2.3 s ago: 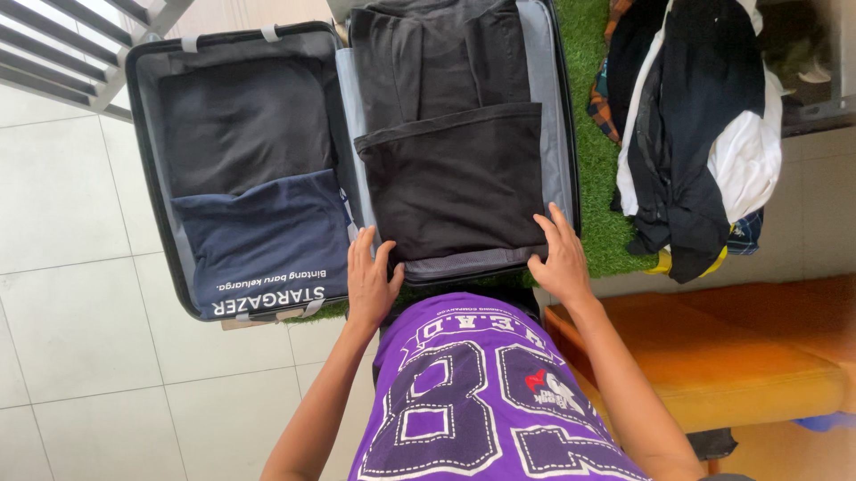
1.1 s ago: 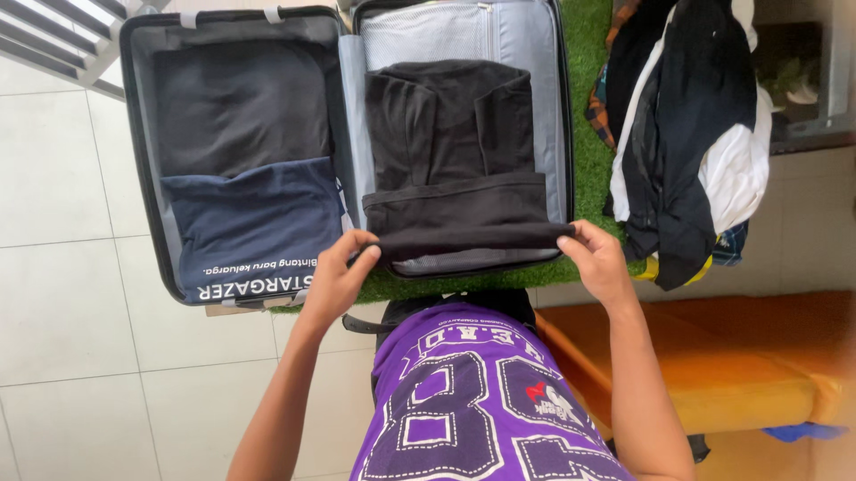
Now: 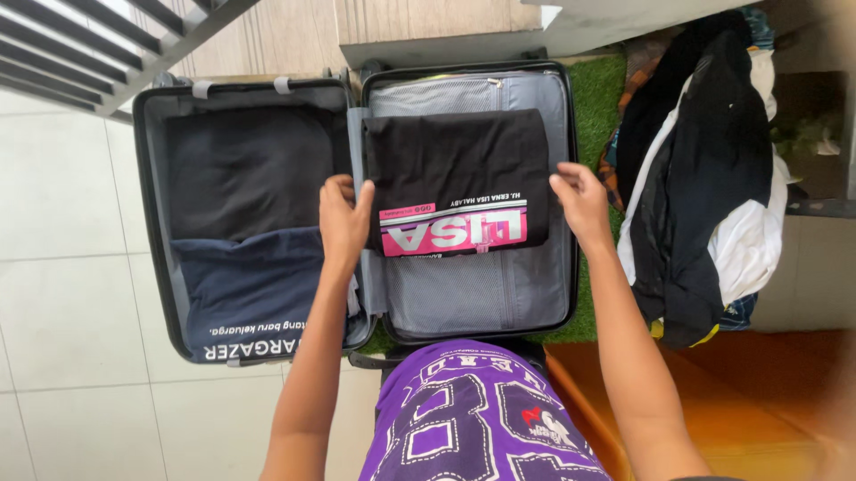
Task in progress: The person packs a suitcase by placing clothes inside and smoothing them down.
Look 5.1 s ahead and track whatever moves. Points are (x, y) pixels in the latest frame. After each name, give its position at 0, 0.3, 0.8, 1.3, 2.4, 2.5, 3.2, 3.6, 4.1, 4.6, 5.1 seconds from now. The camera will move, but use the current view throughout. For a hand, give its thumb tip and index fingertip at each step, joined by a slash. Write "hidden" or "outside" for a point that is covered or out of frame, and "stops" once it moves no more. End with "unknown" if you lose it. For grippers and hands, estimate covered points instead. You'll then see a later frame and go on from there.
black T-shirt with pink LISA print: (457, 182) (463, 186) (469, 194) (462, 210) (466, 225) (469, 224) (471, 234) stops
left hand: (369, 186)/(349, 183) (400, 238)/(385, 233) (398, 240)/(393, 239) (392, 259)/(385, 261) (385, 201)/(367, 195) (384, 176)/(375, 185) (420, 223)/(402, 191) (424, 226)/(406, 193) (426, 227)/(408, 194) (426, 227)/(408, 195) (427, 317)/(421, 272)
right hand: (553, 178)/(558, 165) (553, 226)/(549, 220) (546, 240)/(551, 235) (541, 254)/(542, 253) (540, 261)/(542, 265) (541, 262)/(544, 266) (485, 245)/(497, 204) (451, 212)/(458, 170) (446, 267)/(457, 220) (488, 257)/(505, 219) (548, 304)/(565, 259)

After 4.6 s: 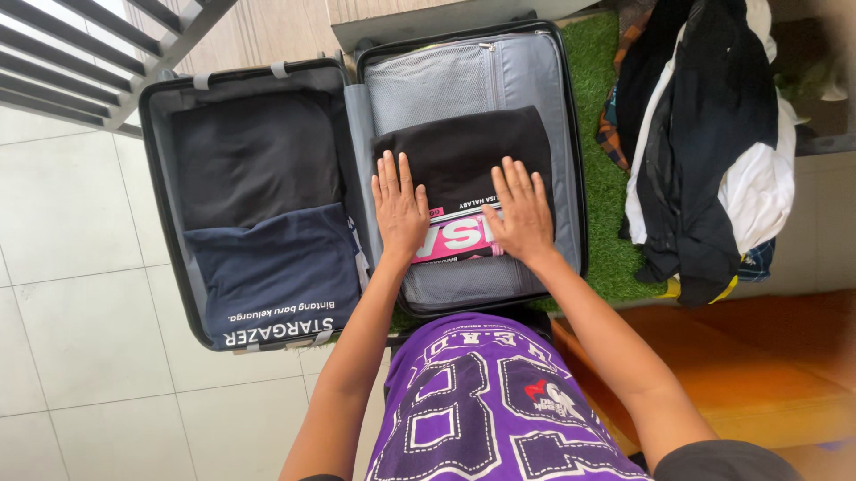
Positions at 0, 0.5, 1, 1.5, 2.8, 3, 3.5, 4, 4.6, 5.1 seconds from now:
black T-shirt with pink LISA print: (463, 184) (463, 184) (488, 173) (519, 231) (497, 216) (494, 212) (564, 193) (466, 226) (460, 228) (502, 238)
left hand: (420, 185)/(399, 153) (429, 273)/(419, 227) (433, 250)/(430, 222) (427, 208)/(420, 195) (444, 203)/(432, 168) (425, 192)/(416, 154) (447, 163)/(449, 150) (415, 188)/(406, 178) (422, 252)/(395, 242) (479, 267)/(482, 245)
right hand: (484, 208)/(497, 168) (548, 249)/(560, 201) (562, 227)/(556, 202) (594, 167)/(583, 167) (554, 177)/(579, 140) (553, 188)/(558, 164) (633, 211)/(636, 171) (490, 312)/(471, 289) (496, 193)/(495, 164) (481, 191)/(457, 179)

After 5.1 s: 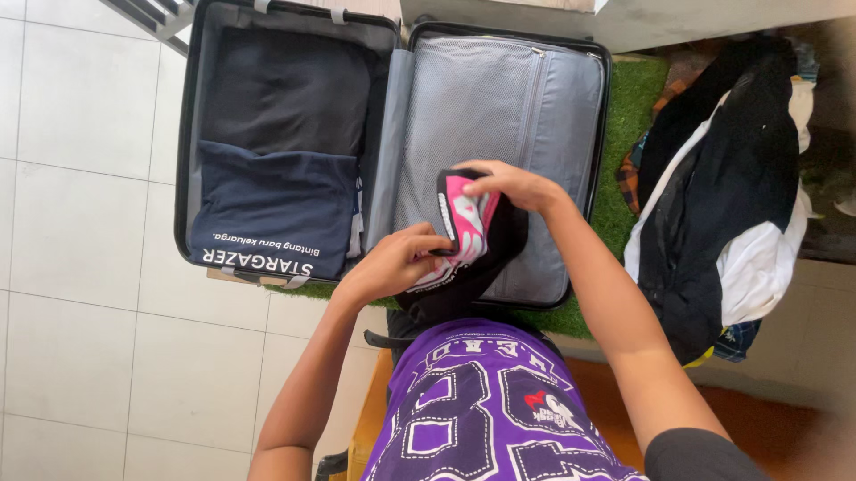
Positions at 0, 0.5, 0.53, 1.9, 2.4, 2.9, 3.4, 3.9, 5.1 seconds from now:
black T-shirt with pink LISA print: (471, 240) (481, 211) (482, 210) (480, 206) (483, 203) (484, 199) (471, 196) (344, 212) (286, 215)
left hand: (438, 259)/(448, 240) (458, 164)/(468, 128) (457, 167)/(462, 127) (408, 144)/(411, 149) (425, 186)/(398, 179) (424, 182)/(408, 177) (398, 178)/(396, 164) (246, 195)/(251, 182) (203, 205)/(162, 176)
right hand: (470, 193)/(453, 176) (555, 175)/(553, 168) (555, 177)/(553, 171) (558, 165)/(556, 176) (558, 173)/(578, 165) (556, 183)/(555, 179) (542, 188)/(540, 177) (408, 201)/(409, 188) (325, 248)/(362, 215)

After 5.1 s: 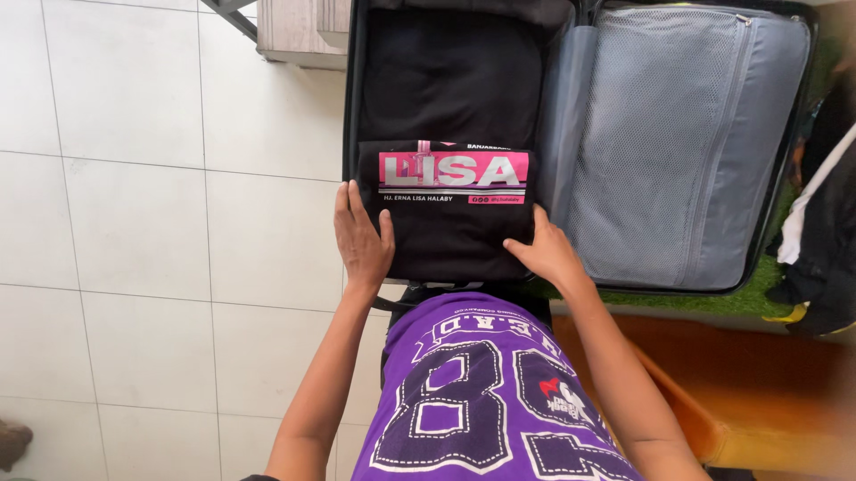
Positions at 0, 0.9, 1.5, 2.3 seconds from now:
left hand: (383, 211)/(348, 183) (417, 193)/(406, 156) (414, 222)/(397, 186) (433, 223)/(415, 187)
right hand: (505, 244)/(533, 205) (475, 197)/(500, 159) (457, 249)/(464, 207) (490, 255)/(495, 226)

